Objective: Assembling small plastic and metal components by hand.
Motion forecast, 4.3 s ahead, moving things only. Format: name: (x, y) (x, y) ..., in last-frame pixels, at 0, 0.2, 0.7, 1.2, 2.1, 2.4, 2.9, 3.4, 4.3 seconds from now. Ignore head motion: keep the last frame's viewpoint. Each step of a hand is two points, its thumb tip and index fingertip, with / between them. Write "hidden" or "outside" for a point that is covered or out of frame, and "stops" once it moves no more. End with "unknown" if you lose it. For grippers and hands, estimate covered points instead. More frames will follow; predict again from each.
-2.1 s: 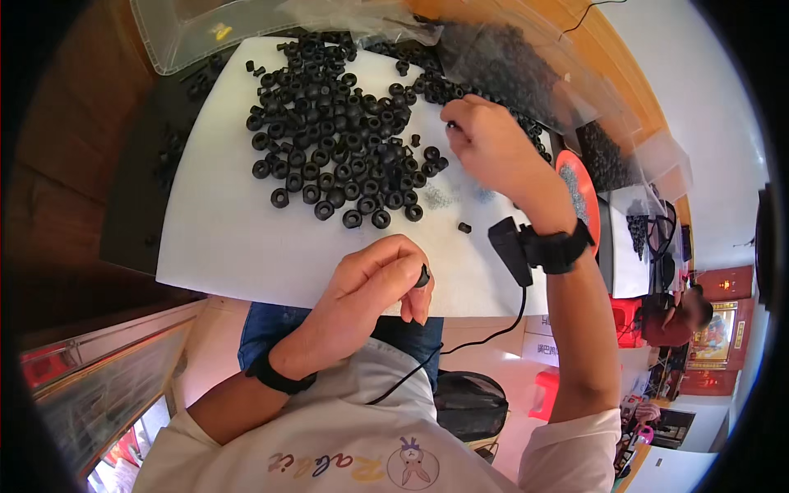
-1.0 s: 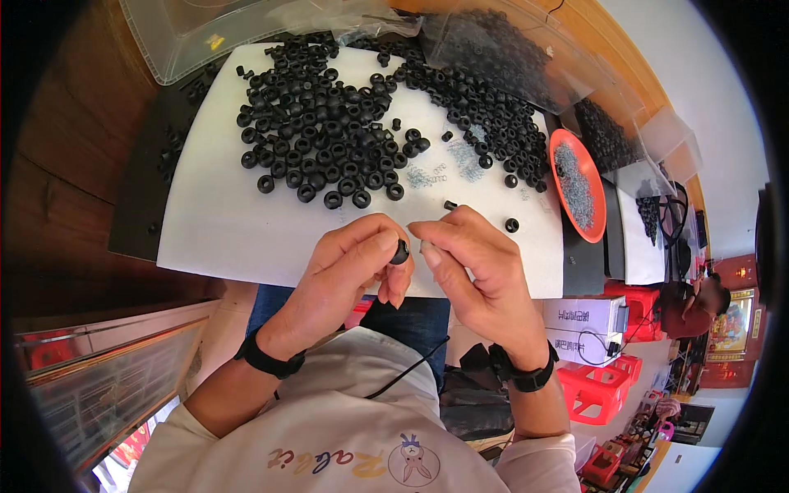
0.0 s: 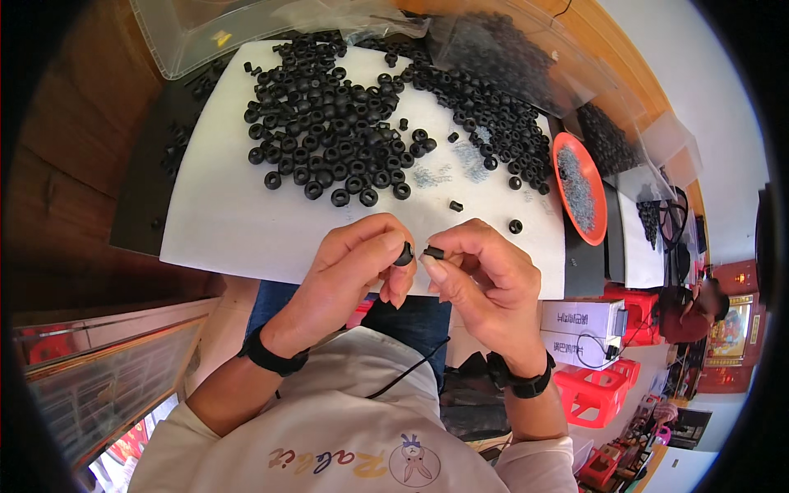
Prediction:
round black plastic shell: (402, 254) (403, 255) (409, 259) (407, 258) (412, 270) (413, 284) (411, 271) (409, 264) (419, 284)
slotted black plastic plunger: (434, 253) (436, 256) (440, 268) (421, 269) (422, 281) (419, 295) (416, 281) (433, 284) (427, 291)
left hand: (394, 233)/(405, 263) (396, 236)/(406, 267) (394, 228)/(410, 270) (395, 228)/(411, 269) (408, 238)/(406, 285) (415, 247)/(409, 294) (403, 234)/(409, 282) (401, 231)/(407, 278) (409, 250)/(413, 288)
right hand: (431, 265)/(437, 253) (434, 271)/(439, 253) (427, 285)/(444, 257) (417, 282)/(430, 251) (423, 300)/(437, 274) (413, 309)/(425, 253) (405, 298)/(425, 249) (429, 300)/(444, 266) (422, 312)/(438, 280)

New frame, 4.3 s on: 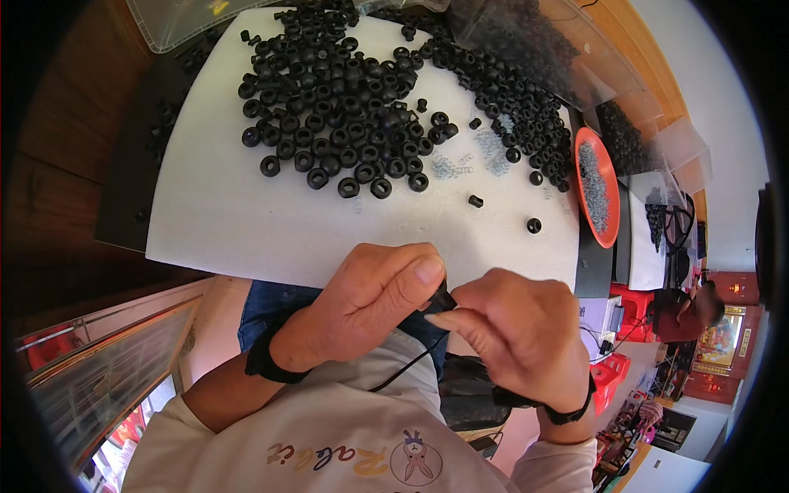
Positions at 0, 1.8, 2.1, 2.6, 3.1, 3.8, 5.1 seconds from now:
round black plastic shell: (438, 293) (412, 273) (422, 264) (427, 248) (426, 260) (430, 293) (435, 260)
slotted black plastic plunger: (446, 302) hidden (427, 275) (440, 254) (441, 268) (435, 308) (458, 264)
left hand: (431, 257)/(428, 294) (400, 227)/(412, 286) (412, 227)/(420, 283) (408, 219)/(437, 257) (412, 225)/(436, 269) (426, 254)/(427, 297) (423, 235)/(443, 262)
right hand: (439, 324)/(460, 292) (401, 298)/(413, 238) (420, 290)/(445, 238) (433, 266)/(448, 244) (437, 281)/(455, 257) (424, 319)/(448, 269) (461, 279)/(475, 260)

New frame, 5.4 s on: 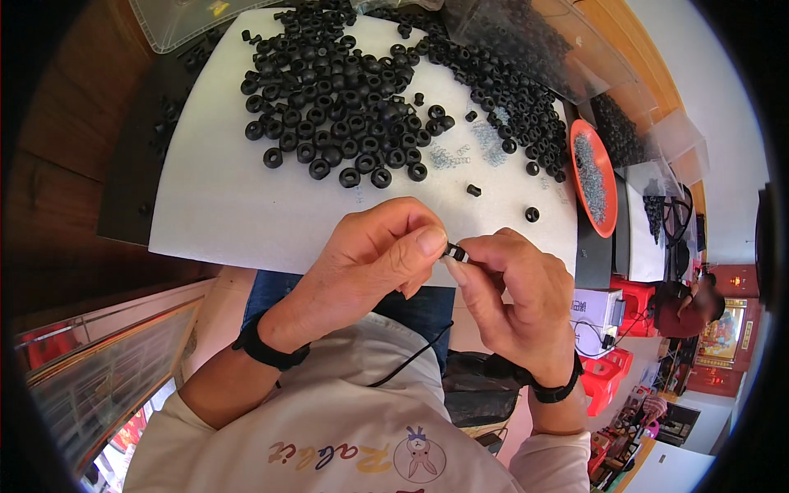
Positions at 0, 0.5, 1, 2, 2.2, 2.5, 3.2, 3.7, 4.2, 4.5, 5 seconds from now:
round black plastic shell: (441, 249) (440, 251) (435, 249) (437, 259) (437, 272) (435, 284) (415, 269) (408, 266) (407, 240) (407, 227) (403, 217)
slotted black plastic plunger: (456, 254) (453, 257) (469, 253) (452, 271) (448, 281) (442, 292) hidden hidden (421, 243) (420, 232) (435, 222)
left hand: (429, 227)/(445, 245) (433, 226)/(445, 256) (426, 224)/(443, 255) (429, 225)/(438, 268) (433, 237)/(434, 277) (440, 240)/(436, 290) (415, 232)/(415, 288) (407, 227)/(411, 283) (396, 210)/(420, 250) (390, 210)/(414, 229) (385, 203)/(409, 213)
right hand: (455, 271)/(472, 251) (448, 266)/(459, 246) (471, 269)/(472, 247) (442, 290)/(464, 262) (438, 300)/(464, 267) (436, 302)/(440, 232) (413, 293)/(419, 243) (412, 281)/(406, 219) (419, 264)/(435, 235) (421, 249)/(434, 216) (403, 242)/(425, 196)

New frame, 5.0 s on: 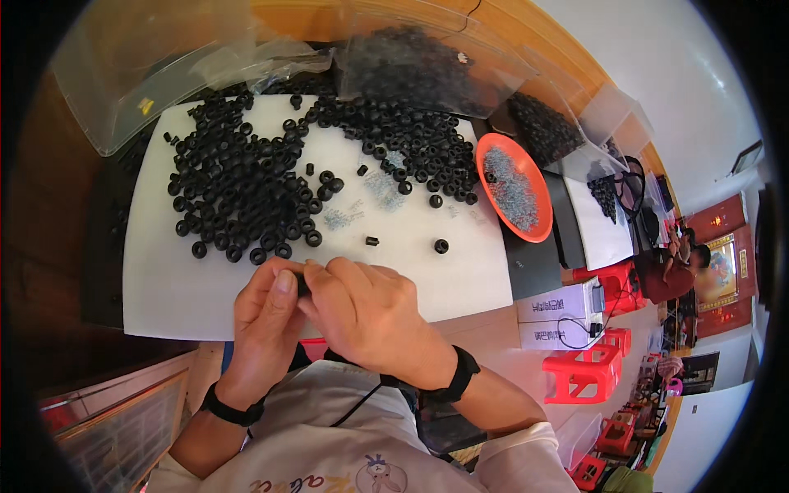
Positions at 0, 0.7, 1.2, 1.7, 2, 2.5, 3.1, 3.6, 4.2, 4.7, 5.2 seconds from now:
round black plastic shell: (301, 283) (329, 278) (341, 292) (335, 299) stops
slotted black plastic plunger: (325, 283) (339, 267) (346, 283) (339, 295) (340, 290) (346, 293) (340, 287) (341, 290) (346, 290) hidden hidden
left hand: (281, 275)/(308, 278) (295, 278)/(329, 266) (325, 298)/(346, 290) (327, 301)/(340, 301) (330, 298)/(339, 299) (332, 299)/(340, 300) (328, 298)/(339, 308) (327, 295)/(338, 309) (328, 295)/(339, 316) (325, 296)/(330, 321) (329, 296)/(342, 318)
right hand: (310, 302)/(312, 263) (333, 287)/(338, 260) (342, 303)/(340, 275) (335, 312)/(337, 284) (331, 311)/(341, 286) (332, 314)/(343, 285) (335, 306)/(342, 272) (339, 309)/(339, 284) (337, 312)/(347, 288) (348, 312)/(352, 299) (337, 316)/(354, 304)

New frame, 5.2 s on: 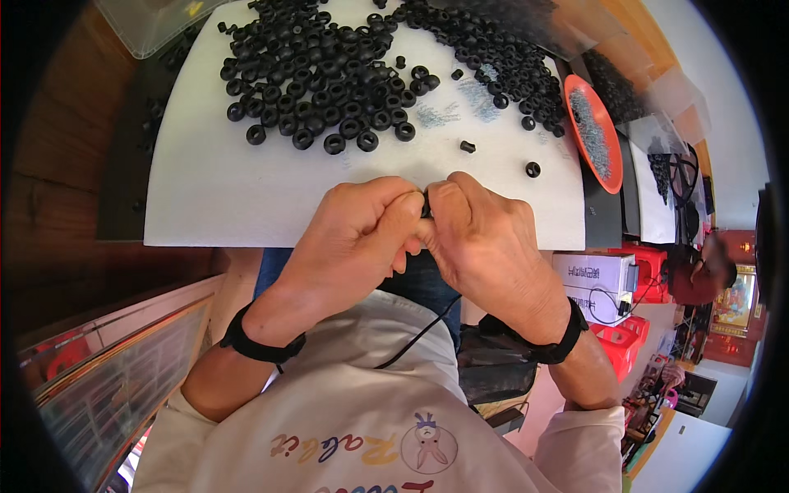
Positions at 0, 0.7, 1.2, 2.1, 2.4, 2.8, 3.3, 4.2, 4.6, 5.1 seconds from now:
round black plastic shell: (425, 205) (423, 201) (523, 165) hidden hidden hidden hidden hidden hidden hidden
black plastic cord lock: (576, 117) (576, 117) (576, 117) (576, 117) (576, 117) (576, 117) (558, 117) (413, 192) (420, 199) (534, 87)
left hand: (421, 196)/(427, 227) (410, 186)/(416, 231) (412, 201)/(431, 222) (414, 203)/(424, 225) (407, 208)/(421, 230) (410, 216)/(421, 237) (408, 220)/(419, 236) (399, 198)/(414, 223) (397, 185)/(416, 231) (408, 200)/(434, 222)
right hand: (419, 226)/(443, 213) (420, 218)/(434, 198) (520, 173)/(531, 167) (431, 321)/(405, 284) (537, 157)/(527, 156) (600, 97)/(596, 100) (561, 126)/(562, 113) (435, 212)/(432, 192) (419, 233)/(424, 179) (532, 108)/(538, 85)

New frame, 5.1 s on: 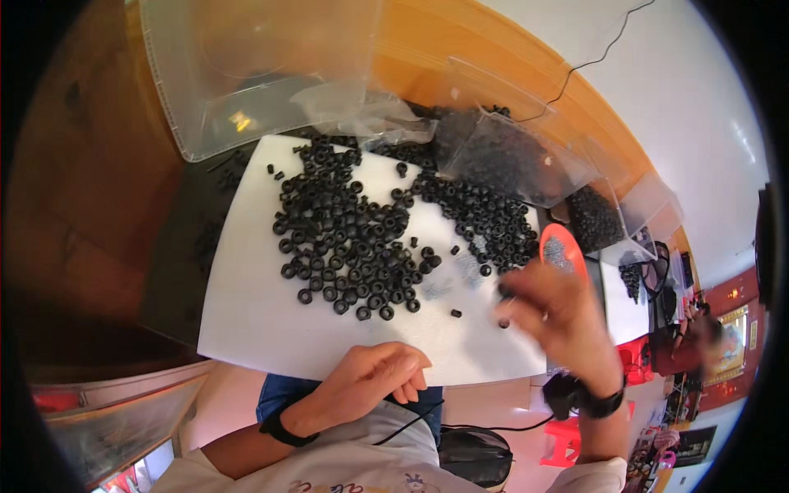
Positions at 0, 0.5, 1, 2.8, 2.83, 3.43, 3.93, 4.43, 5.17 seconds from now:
pile of round black plastic shells: (345, 234) (345, 234) (355, 254) (382, 286) (382, 286) (364, 268) stops
small black plastic plunger: hidden hidden hidden hidden hidden hidden (450, 280) (450, 280) (454, 264)
left hand: (413, 358)/(428, 369) (421, 365)/(430, 377) (425, 374)/(426, 391) (414, 357)/(421, 362) (413, 357)/(422, 362) (419, 369)/(425, 375) stops
right hand: (502, 305)/(510, 283) (533, 129)/(540, 99) (298, 193)/(297, 159) (426, 426)/(417, 395) (431, 421)/(422, 390) (425, 259)/(429, 232) (473, 304)/(472, 283) (468, 314)/(472, 301) (462, 273)/(457, 260)

